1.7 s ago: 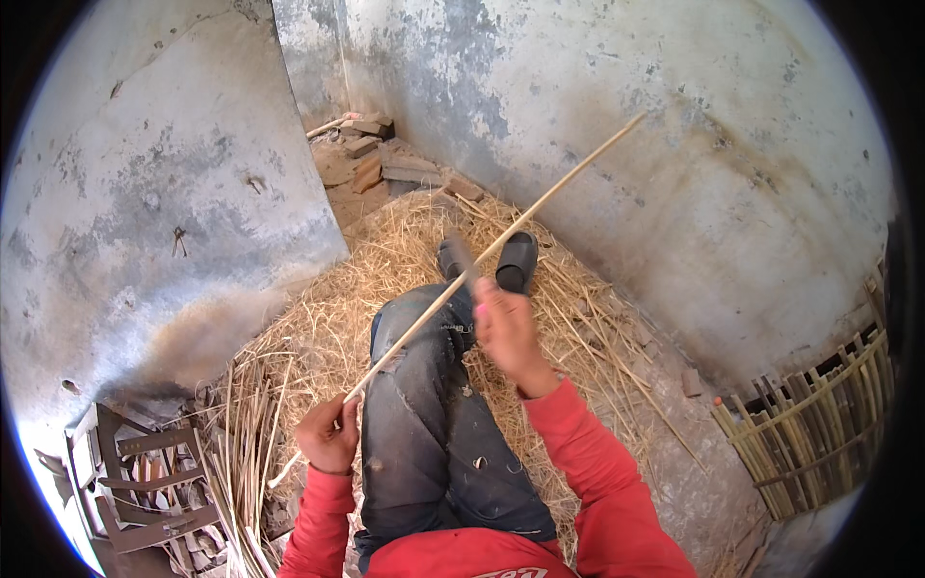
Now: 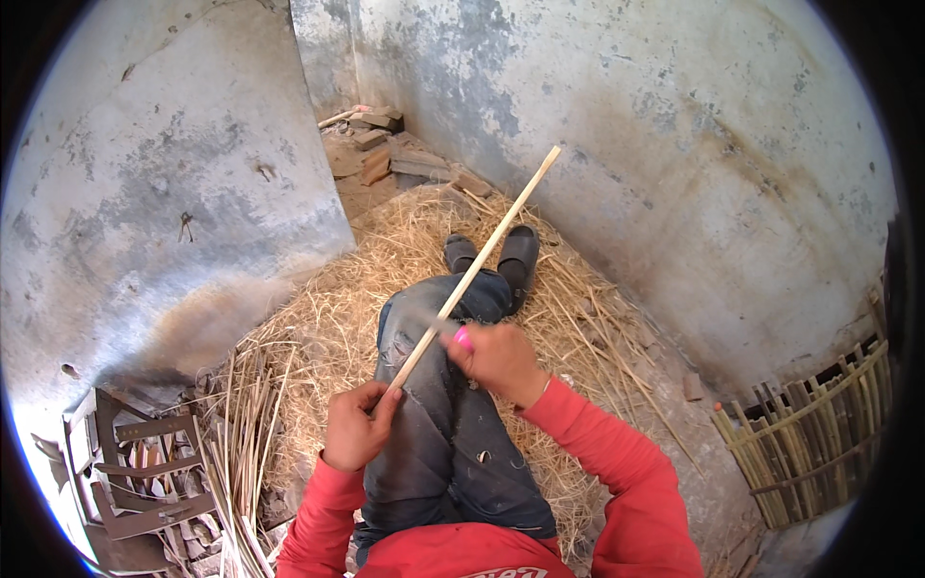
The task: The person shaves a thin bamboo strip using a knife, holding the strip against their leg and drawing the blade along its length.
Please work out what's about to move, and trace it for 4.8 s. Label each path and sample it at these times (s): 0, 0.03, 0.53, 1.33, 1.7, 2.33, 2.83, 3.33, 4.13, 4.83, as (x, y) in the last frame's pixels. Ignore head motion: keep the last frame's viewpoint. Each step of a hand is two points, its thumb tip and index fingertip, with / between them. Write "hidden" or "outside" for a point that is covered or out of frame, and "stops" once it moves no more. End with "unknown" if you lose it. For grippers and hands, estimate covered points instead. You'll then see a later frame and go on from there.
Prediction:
thin bamboo strip: (434, 329) (431, 332) (432, 352) (424, 359) (425, 349) (456, 306) (192, 246) (415, 350) (511, 347) (491, 330)
knife with pink handle: (448, 329) (461, 311) (565, 238) (612, 226) (562, 210) (517, 320) (517, 324) (560, 288) (601, 249) (526, 335)
left hand: (395, 393)/(390, 404) (391, 396)/(386, 407) (368, 432)/(361, 438) (358, 448)/(350, 454) (364, 441)/(357, 450) (396, 403)/(396, 410) (211, 252)/(225, 242) (385, 359)/(398, 339) (446, 447)/(462, 430) (463, 383)/(478, 351)
right hand: (450, 335)/(478, 341) (460, 317)/(485, 326) (560, 246)/(559, 269) (603, 232)/(605, 258) (527, 221)/(556, 252) (481, 330)/(504, 344) (490, 351)/(501, 359) (528, 297)/(508, 299) (570, 257)/(547, 272) (530, 330)/(525, 337)

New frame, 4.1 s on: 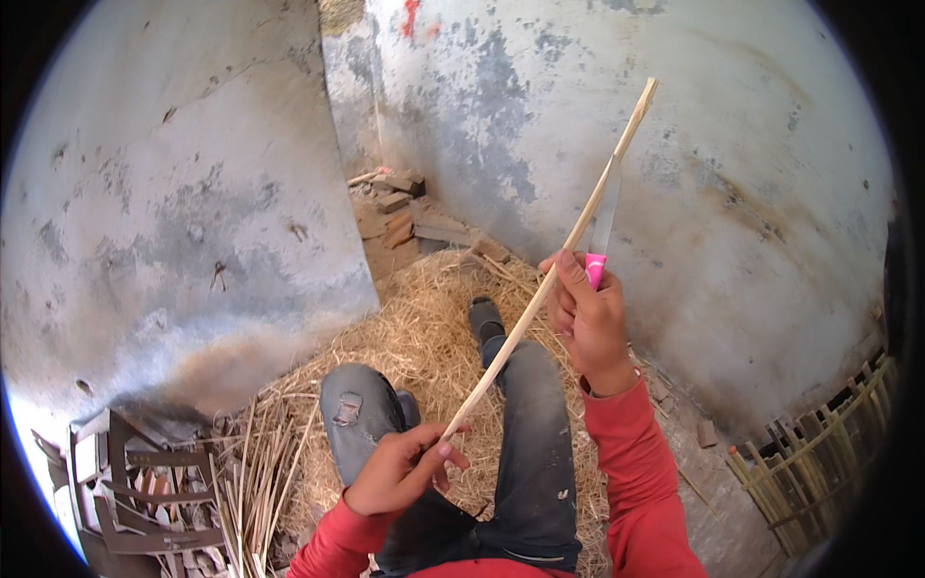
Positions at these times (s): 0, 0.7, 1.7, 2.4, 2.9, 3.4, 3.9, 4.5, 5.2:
thin bamboo strip: (509, 347) (488, 331) (506, 345) (509, 335) (507, 354) (497, 353) (489, 342) (511, 370) (493, 363)
knife with pink handle: (598, 249) (523, 335) (507, 327) (565, 256) (520, 308) (470, 366) (522, 289) (574, 277) (445, 409)
left hand: (444, 447)/(460, 430) (460, 383)/(475, 351) (446, 455)/(462, 418) (444, 450)/(461, 415) (450, 457)/(466, 423) (444, 440)/(466, 414) (428, 434)/(460, 412) (448, 468)/(469, 441) (445, 440)/(468, 417)
right hand: (567, 257)/(544, 272) (527, 330)/(522, 337) (526, 332)/(535, 349) (578, 273)/(570, 287) (548, 308)/(541, 314) (485, 371)/(491, 378) (541, 303)/(537, 321) (595, 278)/(588, 297) (467, 410)/(472, 415)

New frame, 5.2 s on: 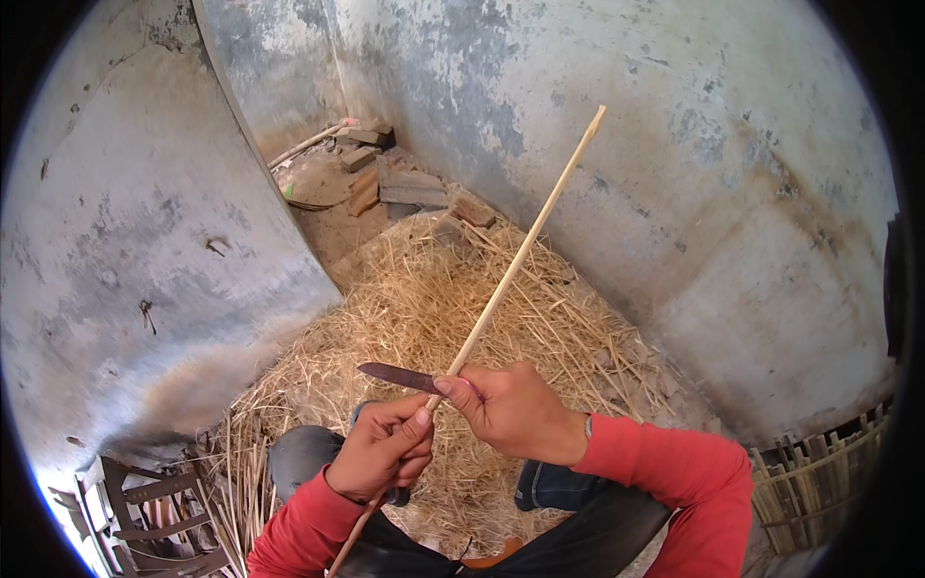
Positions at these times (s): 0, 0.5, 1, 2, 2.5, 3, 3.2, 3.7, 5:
thin bamboo strip: (474, 337) (499, 346) (480, 337) (476, 329) (516, 346) (492, 337) (488, 331) (514, 331) (489, 342)
knife with pink handle: (428, 383) (595, 223) (509, 288) (457, 355) (593, 230) (469, 342) (420, 410) (577, 240) (466, 362)
left hand: (428, 413)/(452, 392) (437, 426)/(465, 406) (430, 416)/(456, 398) (413, 403)/(452, 393) (442, 446)/(465, 402) (433, 425)/(458, 389) (429, 416)/(456, 386) (436, 427)/(472, 412) (431, 421)/(461, 391)
right hand: (448, 382)/(456, 390) (598, 238)/(596, 266) (527, 297)/(537, 320) (468, 367)/(476, 385) (596, 245)/(602, 283) (486, 355)/(496, 368) (450, 410)/(462, 412) (590, 255)/(598, 293) (488, 361)/(502, 380)

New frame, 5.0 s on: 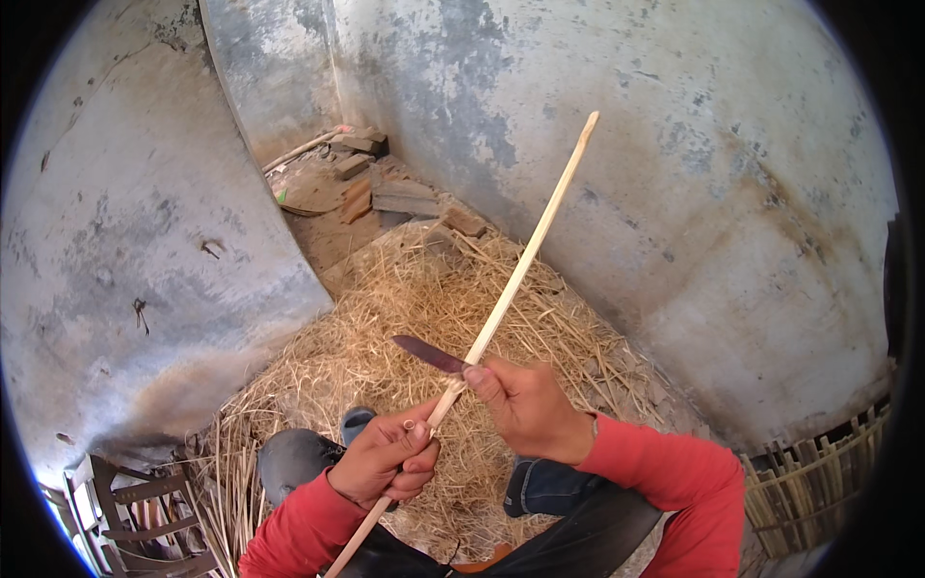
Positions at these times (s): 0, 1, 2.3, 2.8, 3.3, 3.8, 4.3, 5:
thin bamboo strip: (478, 347) (475, 330) (454, 341) (488, 355) (475, 353) (463, 342) (462, 322) (489, 333)
knife with pink handle: (455, 366) (435, 387) (518, 291) (520, 294) (464, 354) (435, 385) (441, 362) (500, 321)
left hand: (421, 423)/(451, 395) (422, 416)/(417, 430) (406, 416)/(437, 411) (430, 432)/(465, 429) (427, 422)/(457, 402) (421, 415)/(452, 400) (415, 407)/(445, 387) (441, 431)/(447, 408)
right hand: (477, 364)/(491, 384) (450, 391)/(463, 413) (535, 310)/(541, 335) (535, 304)/(544, 337) (478, 365)/(493, 385) (448, 397)/(469, 417) (457, 380)/(458, 405) (474, 366)/(485, 366)

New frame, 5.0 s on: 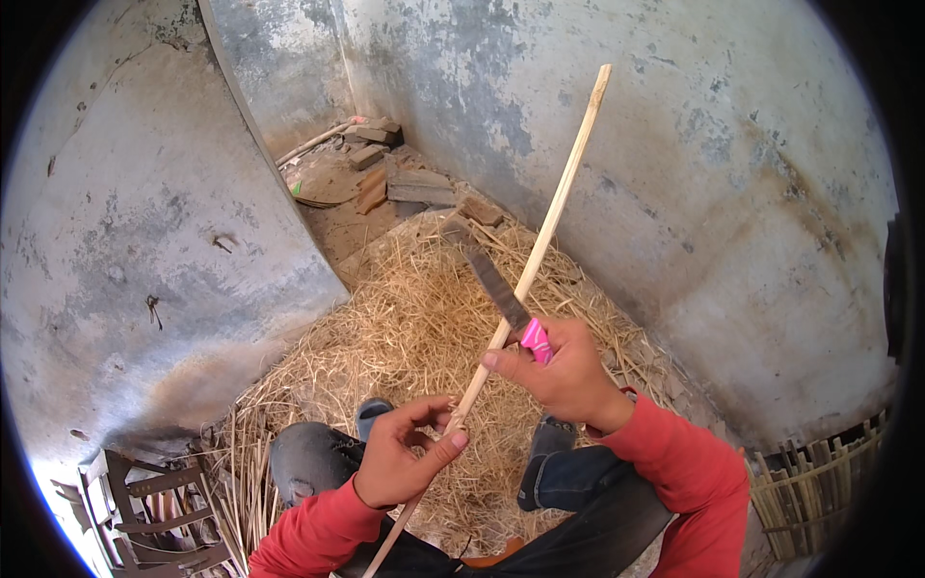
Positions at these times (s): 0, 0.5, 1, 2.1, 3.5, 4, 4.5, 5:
thin bamboo strip: (506, 327) (502, 328) (470, 329) (504, 367) (491, 371) (464, 360) (461, 373) (469, 384)
knife with pink handle: (517, 315) (497, 336) (510, 318) (636, 240) (552, 335) (472, 373) (463, 401) (555, 257)
left hand: (455, 426)/(462, 403) (362, 375)/(340, 335) (440, 411)/(462, 396) (436, 452)/(448, 466) (452, 431)/(477, 430) (432, 422)/(454, 389) (429, 431)/(452, 403) (441, 432)/(467, 404)
right hand: (490, 361)/(502, 361) (477, 380)/(486, 373) (519, 337)/(516, 347) (628, 247)/(638, 277) (502, 343)/(534, 365) (477, 385)/(520, 392) (463, 417)/(507, 417) (549, 272)/(577, 300)

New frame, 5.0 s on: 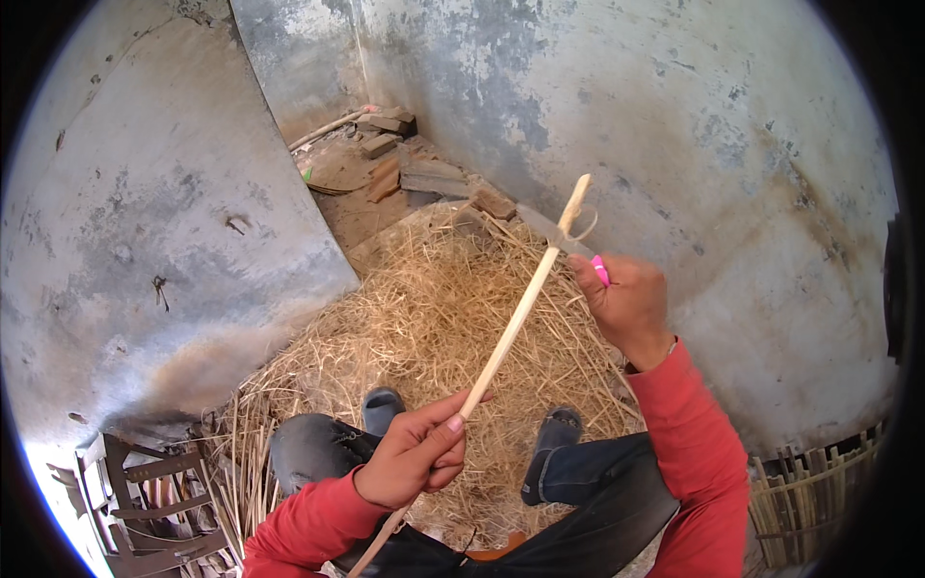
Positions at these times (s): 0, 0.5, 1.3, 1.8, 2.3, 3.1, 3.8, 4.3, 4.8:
thin bamboo strip: (488, 373) (474, 367) (477, 378) (486, 383) (487, 380) (511, 388) (505, 386) (552, 383) (536, 362)
knife with pink handle: (577, 250) (474, 381) (503, 342) (704, 228) (555, 303) (573, 293) (510, 364) (668, 235) (647, 243)
left hand: (460, 421)/(484, 394) (456, 413)/(476, 384) (458, 416)/(482, 394) (448, 440)/(473, 420) (447, 432)/(476, 429) (461, 439)/(495, 436) (464, 429)/(499, 427) (467, 449)/(496, 461) (449, 449)/(464, 461)
right hand: (572, 263)/(595, 293) (476, 398)/(518, 398) (509, 349)/(538, 356) (701, 243)/(682, 278) (581, 317)/(574, 344) (601, 296)/(593, 314) (531, 370)/(529, 372) (638, 261)/(623, 273) (656, 259)/(644, 291)

